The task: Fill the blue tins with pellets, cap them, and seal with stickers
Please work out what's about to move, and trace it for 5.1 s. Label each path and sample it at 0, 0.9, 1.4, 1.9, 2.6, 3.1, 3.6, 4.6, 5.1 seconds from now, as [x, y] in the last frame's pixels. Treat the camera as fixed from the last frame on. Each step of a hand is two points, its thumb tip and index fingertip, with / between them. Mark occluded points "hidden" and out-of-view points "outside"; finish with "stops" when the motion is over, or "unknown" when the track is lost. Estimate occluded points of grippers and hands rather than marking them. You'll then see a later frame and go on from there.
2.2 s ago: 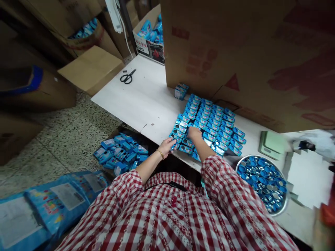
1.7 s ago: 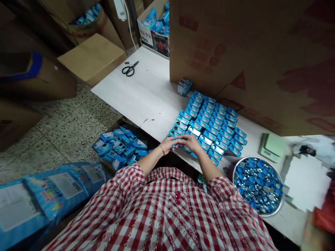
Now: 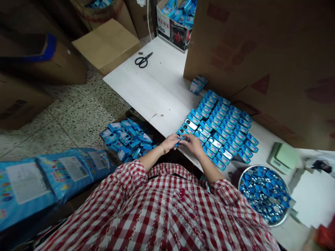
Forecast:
metal bowl of blue caps: [264, 195] [264, 195] [264, 195] [264, 195] [264, 195] [264, 195] [264, 195] [264, 195] [274, 207]
handful of blue caps: [176, 145] [165, 143] [169, 142] [165, 138] [168, 136] [172, 134] [174, 137] [194, 144] hidden
left hand: [182, 140]/[181, 139] [170, 140]/[171, 133] [174, 140]/[175, 136] [168, 136]/[170, 129] [170, 135]/[174, 126] [173, 134]/[179, 126] [175, 137]/[181, 129] [195, 138]/[199, 139] unknown
right hand: [182, 142]/[182, 138] [176, 135]/[175, 131] [185, 130]/[184, 130] [180, 130]/[182, 127] [186, 126]/[188, 123] [177, 129]/[174, 127] [186, 130]/[181, 127] [202, 156]/[199, 154] [247, 217]/[241, 210]

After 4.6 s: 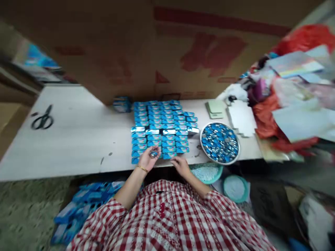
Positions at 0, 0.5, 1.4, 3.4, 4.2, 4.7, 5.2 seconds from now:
metal bowl of blue caps: [220, 143] [231, 149] [251, 158] stops
holographic sticker sheet: [296, 120] [296, 120] [296, 120] hidden [227, 156] [228, 147] [240, 148]
right hand: [169, 157]/[167, 157] [228, 169]/[223, 168] [237, 185]/[237, 181] unknown

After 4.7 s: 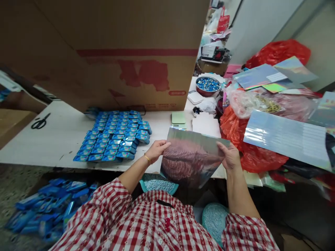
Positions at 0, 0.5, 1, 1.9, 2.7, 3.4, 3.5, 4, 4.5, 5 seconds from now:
holographic sticker sheet: [193, 158] [195, 160] [197, 162] [69, 162] [94, 178] [113, 132] [114, 134] [118, 134] [123, 136] [125, 139]
holographic sticker strip: hidden hidden hidden hidden hidden hidden hidden hidden [89, 137] [72, 151]

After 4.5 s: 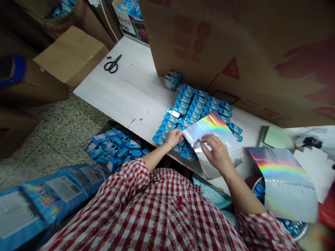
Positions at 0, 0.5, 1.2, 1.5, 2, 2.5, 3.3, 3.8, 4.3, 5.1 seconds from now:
holographic sticker sheet: [214, 142] [213, 145] [213, 145] [213, 145] [214, 144] [218, 144] [217, 145] [218, 145] [214, 150] [212, 146]
holographic sticker strip: [198, 142] [166, 142] [156, 139] stops
holographic sticker strip: hidden hidden hidden hidden hidden hidden hidden hidden [189, 137] [156, 134]
left hand: [183, 131]/[184, 133] [161, 137]/[162, 137] [153, 134]/[153, 135] [154, 136]/[154, 134] [178, 132]/[177, 128] [183, 130]/[182, 130] [183, 130]/[182, 129] [183, 130]/[182, 130] [181, 129]/[183, 129] [154, 132]/[154, 133]
right hand: [201, 143]/[199, 143] [171, 143]/[174, 145] [162, 141]/[161, 143] [162, 143]/[163, 139] [185, 135]/[183, 129] [188, 131]/[185, 129] [191, 130]/[189, 130] [188, 130]/[185, 127] [196, 139]/[195, 141] [163, 136]/[164, 138]

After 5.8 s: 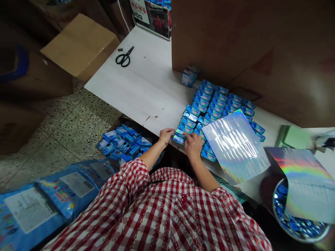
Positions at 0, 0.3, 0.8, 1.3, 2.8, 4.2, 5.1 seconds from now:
holographic sticker sheet: [236, 146] [236, 146] [241, 145] [240, 148] [241, 151] [236, 156] [232, 154]
holographic sticker strip: hidden hidden hidden hidden hidden [218, 133] [183, 126]
left hand: [175, 129]/[175, 129] [186, 125]/[188, 123] [208, 126]/[207, 126] [211, 126]/[211, 125] [214, 127]/[215, 128] [212, 130]/[210, 127] [179, 123]/[178, 119]
right hand: [187, 138]/[185, 133] [202, 138]/[197, 131] [213, 129]/[209, 124] [214, 126]/[212, 125] [221, 129]/[218, 124] [226, 131]/[224, 132] [190, 127]/[189, 130]

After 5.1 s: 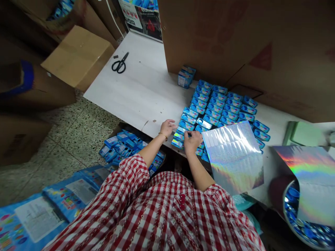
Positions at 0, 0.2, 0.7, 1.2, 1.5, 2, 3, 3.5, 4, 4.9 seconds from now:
holographic sticker sheet: [233, 158] [233, 158] [237, 159] [239, 157] [238, 158] [238, 155] [238, 155] [241, 157] [242, 158] [241, 160]
holographic sticker strip: hidden hidden hidden hidden [233, 137] [185, 127] stops
left hand: [177, 127]/[176, 122] [177, 127]/[175, 123] [215, 133]/[213, 129] [218, 129]/[215, 131] [218, 127]/[217, 128] [183, 126]/[181, 120] [198, 125]/[199, 122] [213, 130]/[210, 131] stops
right hand: [188, 131]/[187, 133] [190, 133]/[189, 131] [227, 133]/[223, 128] [223, 136]/[219, 131] [240, 136]/[237, 137] [194, 128]/[193, 129] [213, 132]/[209, 126] [219, 135]/[215, 131] [220, 135]/[216, 131] [227, 138]/[224, 137]

